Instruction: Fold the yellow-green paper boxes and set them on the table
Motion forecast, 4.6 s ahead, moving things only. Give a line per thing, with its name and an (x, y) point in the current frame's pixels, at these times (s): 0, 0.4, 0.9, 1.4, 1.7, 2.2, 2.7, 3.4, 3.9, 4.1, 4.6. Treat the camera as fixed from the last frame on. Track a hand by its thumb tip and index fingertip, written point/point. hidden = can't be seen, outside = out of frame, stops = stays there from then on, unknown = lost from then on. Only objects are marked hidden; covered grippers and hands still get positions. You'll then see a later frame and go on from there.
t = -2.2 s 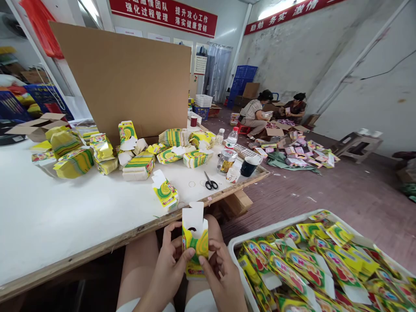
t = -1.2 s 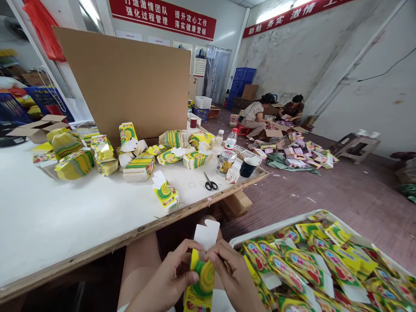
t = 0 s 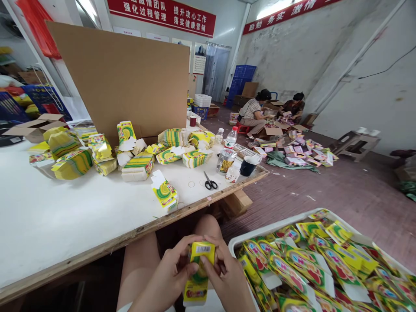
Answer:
yellow-green paper box: (198, 272) (214, 273) (254, 268) hidden hidden hidden hidden hidden hidden hidden hidden
yellow-green paper box: (165, 192) (165, 192) (167, 192) (209, 229) (198, 254) (198, 247) (203, 253) (205, 271) (201, 269) stops
left hand: (199, 263)/(203, 239) (206, 254)/(210, 229) (169, 206)/(170, 198) (203, 273)/(211, 252) (191, 250)/(203, 229) (199, 247)/(205, 240) (197, 252)/(191, 226) (200, 270)/(198, 229) (197, 263)/(202, 239) stops
right hand: (204, 254)/(204, 239) (224, 251)/(220, 245) (239, 257)/(238, 257) (218, 243)/(212, 240) (207, 253)/(202, 249) (202, 259)/(200, 252) (211, 254)/(213, 237) (219, 249)/(215, 237) (208, 253)/(208, 237) (205, 254)/(207, 240) (209, 251)/(208, 237)

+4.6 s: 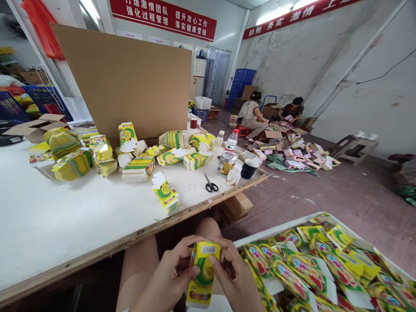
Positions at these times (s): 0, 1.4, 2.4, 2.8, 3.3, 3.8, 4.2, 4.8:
yellow-green paper box: (166, 193) (206, 236) (196, 257) (194, 252) (198, 254) (201, 256) (196, 254) (203, 249)
left hand: (202, 267)/(203, 240) (188, 254)/(199, 244) (199, 252)/(205, 244) (198, 248)/(203, 240) (202, 253)/(209, 242) (208, 272)/(212, 245) (200, 259)/(206, 241) (203, 260)/(203, 248)
right hand: (211, 255)/(210, 240) (223, 244)/(211, 247) (204, 263)/(202, 256) (208, 258)/(214, 240) (203, 261)/(197, 257) (204, 261)/(200, 267) (208, 255)/(211, 232) (207, 250)/(208, 257)

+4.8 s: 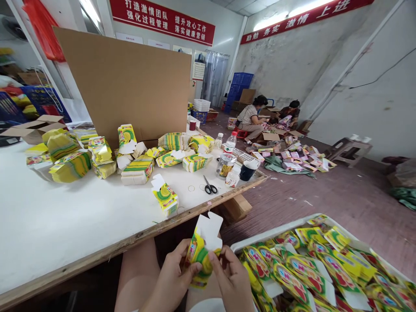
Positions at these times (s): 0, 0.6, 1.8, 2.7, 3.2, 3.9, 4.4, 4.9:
yellow-green paper box: (203, 251) (200, 248) (201, 263) (203, 281) (204, 278) (201, 273) (199, 273) (205, 277)
left hand: (204, 262)/(203, 250) (194, 253)/(185, 227) (193, 259)/(194, 229) (201, 276)/(201, 258) (199, 271)/(205, 246) (195, 266)/(200, 240) (194, 262)/(199, 239) (201, 272)/(207, 248)
right hand: (208, 253)/(208, 260) (213, 254)/(214, 241) (214, 257)/(213, 235) (216, 259)/(210, 269) (220, 258)/(211, 245) (203, 261)/(205, 241) (209, 254)/(207, 237) (212, 260)/(211, 253)

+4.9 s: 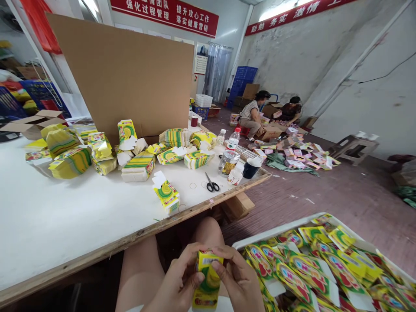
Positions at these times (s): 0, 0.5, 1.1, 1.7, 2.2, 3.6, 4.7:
yellow-green paper box: (207, 279) (257, 270) hidden hidden hidden hidden hidden
yellow-green paper box: (166, 192) (166, 192) (171, 197) (198, 252) (198, 247) (210, 271) (205, 272)
left hand: (203, 274)/(209, 249) (195, 248)/(201, 228) (166, 217)/(174, 208) (191, 259)/(205, 242) (197, 247)/(201, 246) (206, 272)/(204, 235) (201, 264)/(202, 238)
right hand: (214, 261)/(213, 254) (255, 256)/(251, 255) (228, 247)/(221, 248) (209, 257)/(206, 250) (205, 259)/(204, 266) (221, 251)/(217, 237) (208, 259)/(208, 241)

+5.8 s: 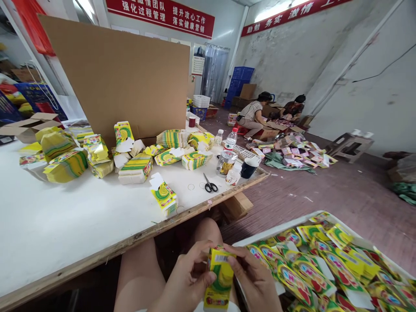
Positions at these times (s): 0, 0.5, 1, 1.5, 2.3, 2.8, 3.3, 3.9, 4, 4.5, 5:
yellow-green paper box: (219, 278) (256, 267) hidden hidden hidden hidden hidden hidden hidden hidden hidden
yellow-green paper box: (164, 194) (164, 193) (165, 195) (174, 202) (202, 254) (199, 252) (202, 251) (205, 256) (205, 256) (205, 259) (205, 260)
left hand: (216, 270)/(217, 244) (181, 212)/(180, 198) (166, 210)/(169, 201) (161, 220)/(168, 208) (195, 258)/(206, 236) (199, 255)/(206, 243) (199, 249)/(195, 234) (196, 250)/(192, 227) (196, 250)/(193, 227) (197, 254)/(197, 236) (197, 257)/(197, 237)
right hand: (234, 256)/(226, 248) (242, 255)/(238, 246) (224, 250)/(220, 244) (221, 248)/(212, 244) (210, 253)/(204, 252) (209, 259)/(202, 255) (207, 257)/(206, 266) (212, 260)/(213, 240) (213, 261)/(214, 240) (212, 260)/(211, 239) (211, 256)/(210, 236)

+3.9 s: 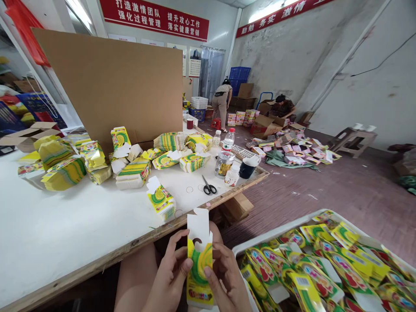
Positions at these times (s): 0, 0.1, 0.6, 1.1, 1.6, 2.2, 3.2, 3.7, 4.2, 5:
yellow-green paper box: (200, 263) (200, 263) (199, 266) (199, 267) (205, 282) (211, 282) (206, 280) (208, 284) (278, 295) hidden
yellow-green paper box: (161, 198) (161, 198) (161, 198) (161, 198) (161, 198) (161, 198) (161, 198) (161, 198) (161, 198) (207, 239)
left hand: (191, 257)/(188, 232) (191, 257)/(188, 232) (192, 261)/(192, 241) (192, 264)/(192, 243) (198, 275)/(201, 254) (202, 283)/(204, 243) (200, 277)/(204, 249) (204, 275)/(208, 252) (177, 222)/(177, 206) (194, 295)/(209, 283)
right hand: (208, 267)/(210, 245) (209, 267)/(210, 244) (208, 266)/(208, 244) (207, 263)/(206, 241) (212, 262)/(200, 261) (223, 259)/(216, 241) (207, 266)/(208, 249) (215, 261)/(213, 254) (269, 267)/(272, 268) (209, 254)/(203, 253)

